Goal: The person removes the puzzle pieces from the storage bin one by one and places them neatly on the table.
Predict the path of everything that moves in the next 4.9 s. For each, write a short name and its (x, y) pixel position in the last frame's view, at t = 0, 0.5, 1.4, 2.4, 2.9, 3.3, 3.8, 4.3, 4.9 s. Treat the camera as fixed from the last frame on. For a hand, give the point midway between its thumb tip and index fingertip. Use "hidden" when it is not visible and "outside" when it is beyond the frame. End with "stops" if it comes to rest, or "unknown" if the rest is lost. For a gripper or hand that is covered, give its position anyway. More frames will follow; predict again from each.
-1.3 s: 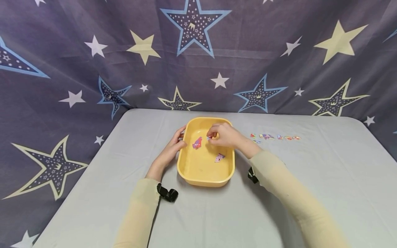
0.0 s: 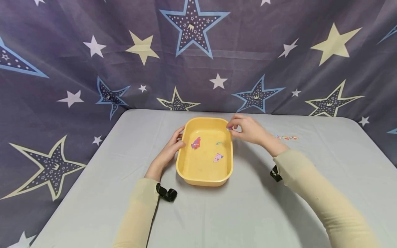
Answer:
small purple puzzle piece: (230, 128) (245, 131) (264, 136) (268, 141) (268, 142) hidden hidden hidden hidden
right hand: (225, 130) (239, 131) (259, 137) (263, 143) (263, 143) (260, 140) (247, 136) (233, 134) (215, 136)

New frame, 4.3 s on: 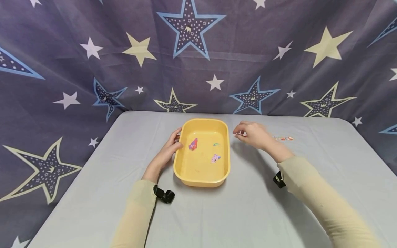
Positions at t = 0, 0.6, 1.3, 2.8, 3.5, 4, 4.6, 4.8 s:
small green and yellow puzzle piece: (216, 145) (216, 145) hidden hidden (214, 138) (224, 132) (242, 132) (247, 133)
right hand: (230, 134) (212, 136) (208, 142) (208, 144) (208, 137) (218, 132) (237, 131) (243, 132)

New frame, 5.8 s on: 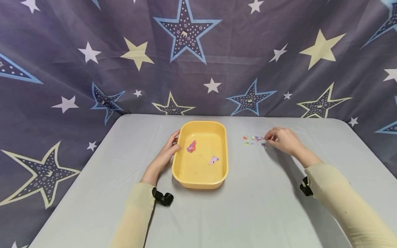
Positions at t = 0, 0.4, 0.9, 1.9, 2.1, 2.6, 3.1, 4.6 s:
small green and yellow puzzle piece: (265, 140) (269, 142) (271, 145) hidden hidden hidden (273, 146) (273, 146)
right hand: (262, 139) (266, 141) (268, 143) (246, 139) (238, 140) (226, 140) (212, 145) (208, 163)

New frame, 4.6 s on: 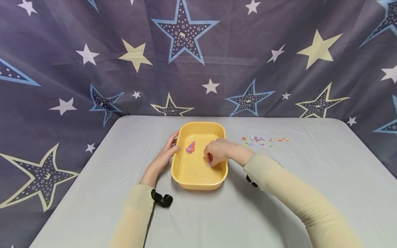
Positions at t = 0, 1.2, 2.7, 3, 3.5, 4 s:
lilac puzzle piece: (210, 163) (208, 153) (239, 142) (246, 142) (258, 142) (270, 141)
right hand: (207, 164) (202, 156) (233, 143) (240, 144) (253, 143) (265, 142)

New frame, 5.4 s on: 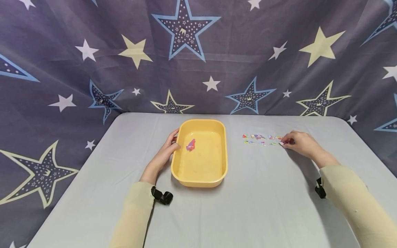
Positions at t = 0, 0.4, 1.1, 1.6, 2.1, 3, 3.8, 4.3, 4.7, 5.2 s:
right hand: (278, 144) (278, 144) (261, 138) (240, 139) (218, 138) (190, 147) (187, 149) (188, 150) (189, 151) (189, 146)

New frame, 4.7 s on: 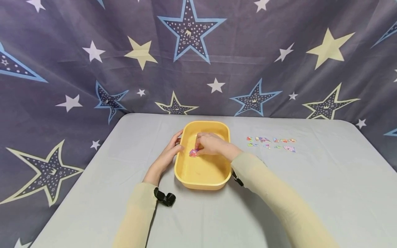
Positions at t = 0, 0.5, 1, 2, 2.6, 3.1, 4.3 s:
pink and red puzzle piece: (195, 152) (195, 147) (198, 147) (220, 140) (246, 137) (264, 138) (293, 143)
right hand: (192, 152) (193, 147) (195, 147) (217, 140) (242, 137) (260, 138) (290, 144)

